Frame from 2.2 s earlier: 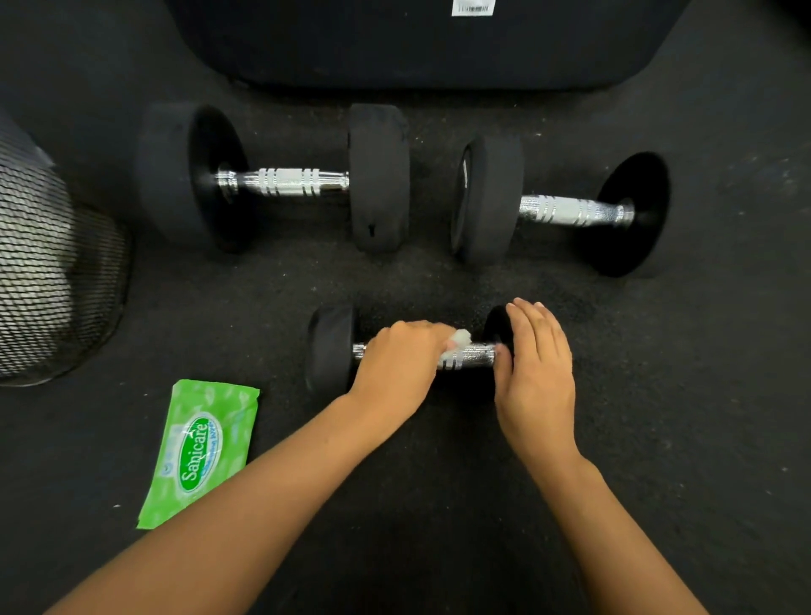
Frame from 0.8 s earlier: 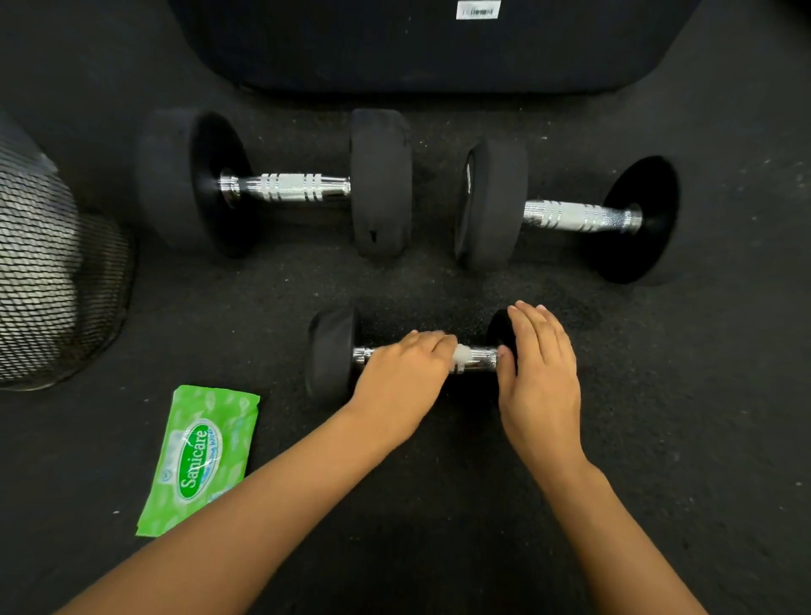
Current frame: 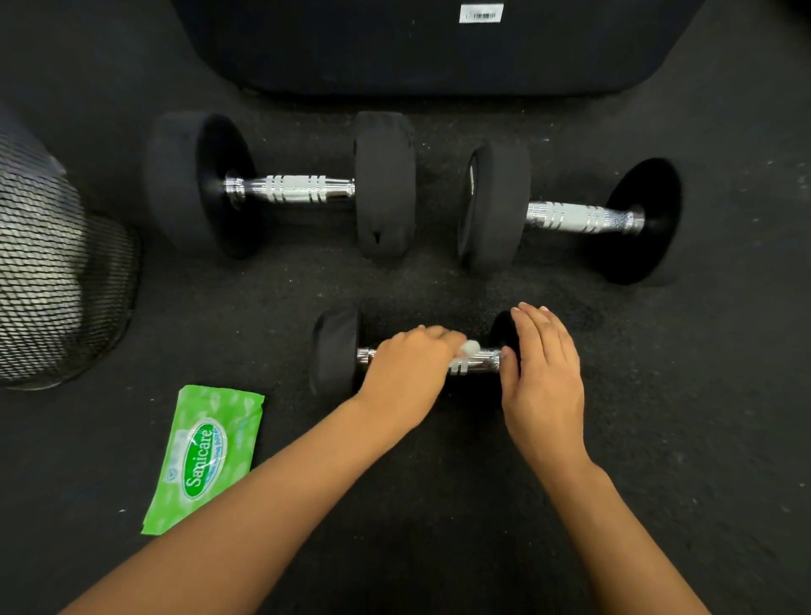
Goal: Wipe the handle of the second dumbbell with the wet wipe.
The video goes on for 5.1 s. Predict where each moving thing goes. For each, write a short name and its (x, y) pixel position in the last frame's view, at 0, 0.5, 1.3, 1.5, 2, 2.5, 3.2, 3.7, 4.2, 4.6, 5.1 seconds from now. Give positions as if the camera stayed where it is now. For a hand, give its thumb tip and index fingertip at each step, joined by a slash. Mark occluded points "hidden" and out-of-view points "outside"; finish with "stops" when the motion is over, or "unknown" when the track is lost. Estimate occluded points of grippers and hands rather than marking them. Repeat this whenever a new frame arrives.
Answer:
white wet wipe: (468, 349) (465, 356) (478, 336) (480, 350) (491, 335) (498, 358) (497, 345) (494, 337) (498, 360) (486, 376) (489, 336)
left hand: (448, 351)/(463, 329) (443, 371)/(456, 343) (463, 339)/(469, 331) (453, 356)/(481, 332) (491, 327)/(478, 348) (499, 355)/(496, 357) (485, 345)/(490, 342) (484, 331)/(478, 334) (492, 356)/(495, 349) (465, 367)/(485, 348) (486, 331)/(475, 339)
right hand: (511, 344)/(519, 310) (511, 338)/(518, 305) (509, 343)/(518, 306) (508, 344)/(517, 308) (510, 333)/(514, 304) stops

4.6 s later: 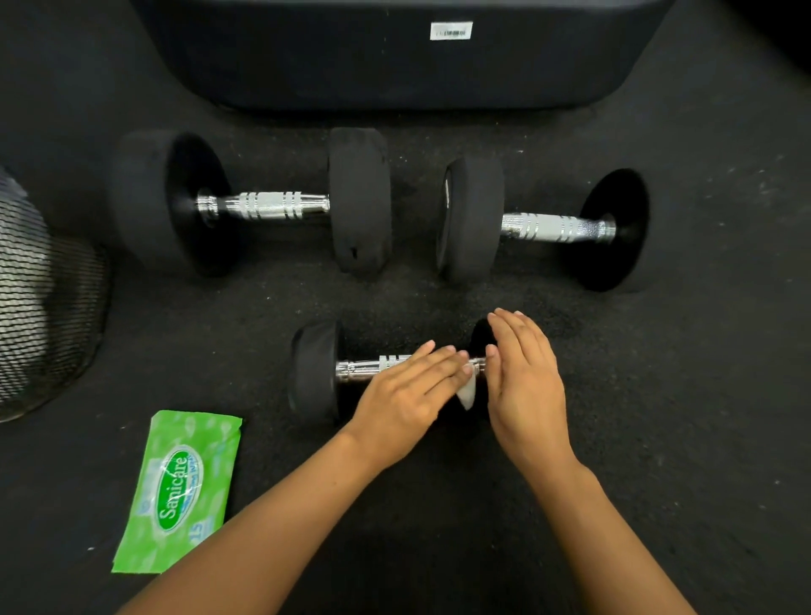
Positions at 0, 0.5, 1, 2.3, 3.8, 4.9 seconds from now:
white wet wipe: (466, 388) (468, 348) (469, 344) (474, 372) (371, 366) (357, 375)
left hand: (446, 380)/(465, 360) (465, 343)/(455, 351) (464, 336)/(453, 341) (465, 379)/(469, 357) (344, 424)/(339, 331) (344, 422)/(339, 330)
right hand: (492, 341)/(490, 312) (492, 344)/(492, 314) (490, 337)/(490, 311) (491, 339)/(492, 315) (383, 379)/(374, 350) (381, 395)/(365, 353)

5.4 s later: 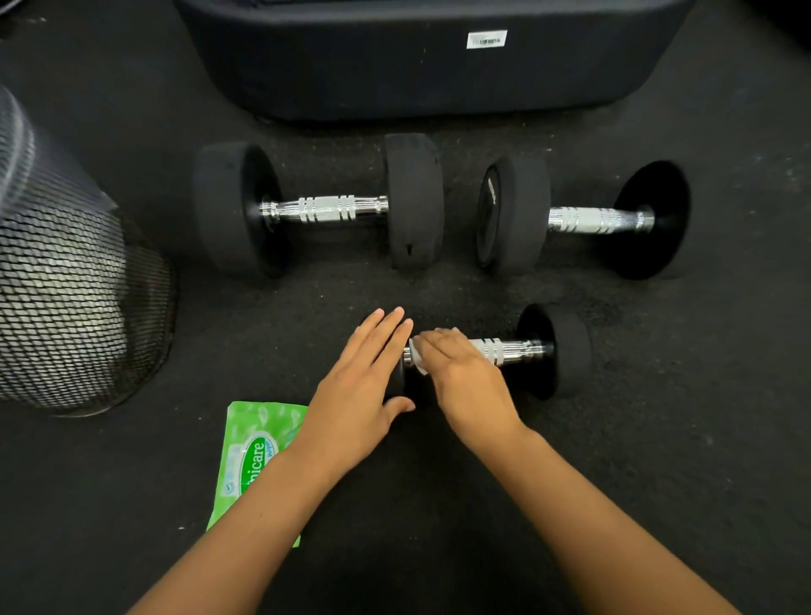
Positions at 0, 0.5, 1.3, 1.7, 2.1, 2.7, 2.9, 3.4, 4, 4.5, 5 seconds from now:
white wet wipe: (417, 355) (430, 353) (452, 349) (435, 349) (409, 356) (470, 368) (484, 360) (496, 361) (527, 341) (526, 334) (534, 366)
left hand: (411, 403)/(406, 316) (409, 404)/(405, 317) (411, 408)/(409, 322) (410, 403)/(408, 317) (411, 401)/(408, 313) (451, 400)/(421, 309) (481, 383)/(477, 329) (474, 377)/(482, 346) (514, 336)/(518, 332) (521, 324)/(519, 333) (510, 362)/(524, 344)
right hand: (437, 375)/(422, 351) (425, 356)/(409, 337) (481, 363)/(453, 334) (453, 355)/(429, 328) (432, 374)/(412, 350) (477, 380)/(460, 364) (486, 371)/(481, 354) (547, 341)/(549, 307) stops

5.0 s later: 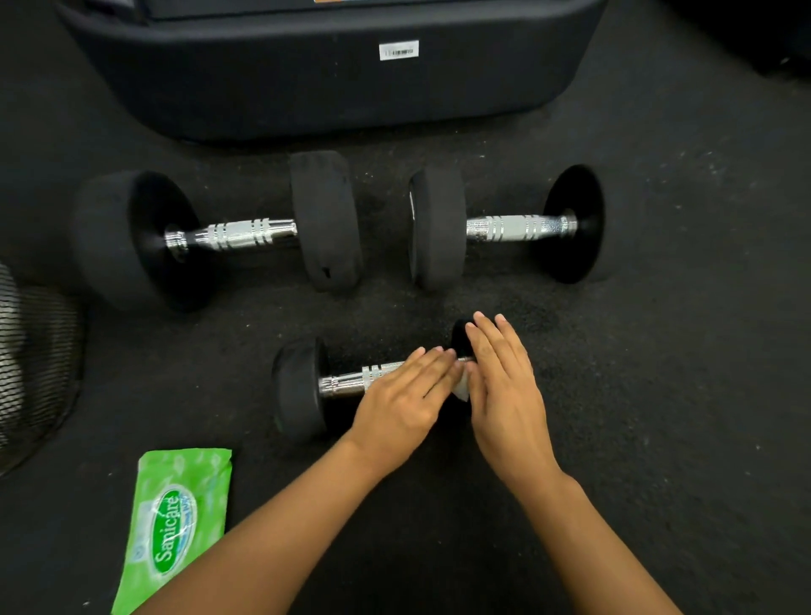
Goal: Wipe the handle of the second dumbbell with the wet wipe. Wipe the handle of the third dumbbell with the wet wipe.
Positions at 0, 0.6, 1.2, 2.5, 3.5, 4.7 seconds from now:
white wet wipe: (463, 384) (457, 369) (455, 363) (472, 223) (465, 221) (469, 232)
left hand: (438, 382)/(453, 361) (440, 392)/(449, 358) (441, 387)/(458, 340) (482, 250)/(471, 166) stops
right hand: (472, 359)/(470, 321) (476, 359)/(471, 320) (478, 355)/(470, 320) (484, 222)/(470, 219) (474, 208)/(458, 215) (480, 240)/(469, 219)

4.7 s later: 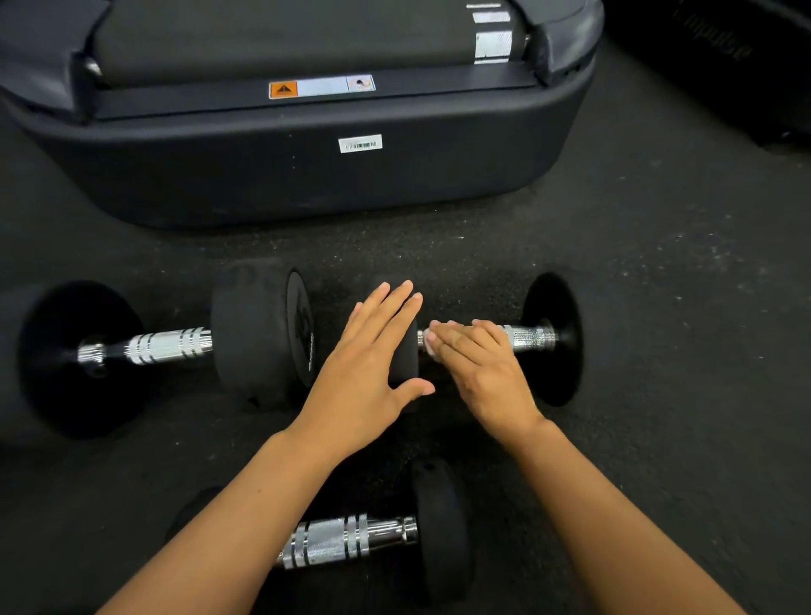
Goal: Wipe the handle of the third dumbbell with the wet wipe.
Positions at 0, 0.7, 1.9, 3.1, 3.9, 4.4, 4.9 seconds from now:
white wet wipe: (431, 342) (440, 326) (429, 331) (457, 330) (456, 330) (432, 339) (483, 342)
right hand: (443, 353)/(431, 327) (442, 320)/(433, 327) (431, 323)/(429, 332) (455, 319)/(453, 327) (455, 315)/(446, 324) (451, 356)/(435, 330) (492, 348)/(478, 325)

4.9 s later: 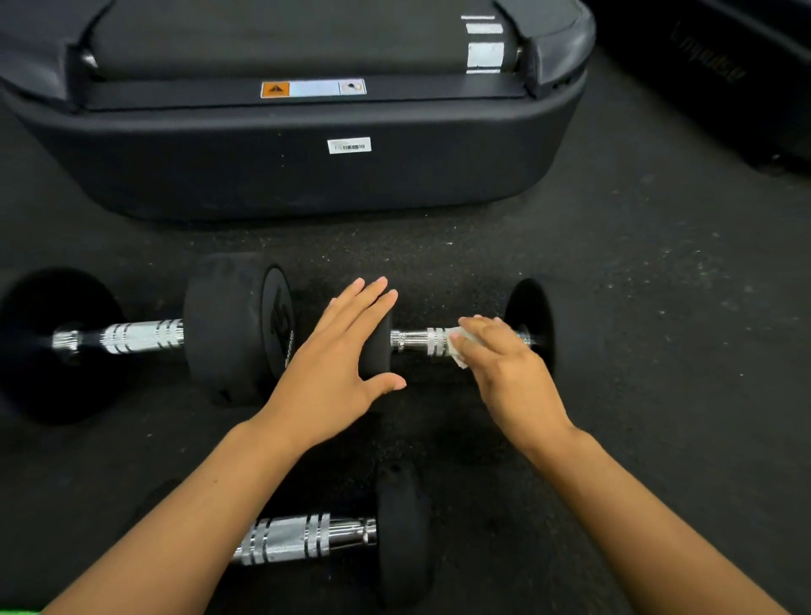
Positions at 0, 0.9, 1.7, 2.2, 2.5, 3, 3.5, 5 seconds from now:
white wet wipe: (459, 346) (459, 341) (473, 335) (474, 350) (494, 331) (476, 343) (476, 329) (486, 355)
left hand: (410, 376)/(399, 283) (442, 344)/(460, 301) (458, 350)/(468, 332) (447, 364)/(465, 337) (480, 324)/(481, 325) (456, 344)/(479, 325) (452, 331)/(466, 326) (471, 359)/(476, 350)
right hand: (467, 352)/(455, 329) (535, 338)/(558, 286) (538, 336)/(556, 288) (538, 337)/(557, 288) (540, 336)/(558, 289) (540, 335)/(557, 288) (542, 331)/(557, 286) (542, 328)/(556, 282)

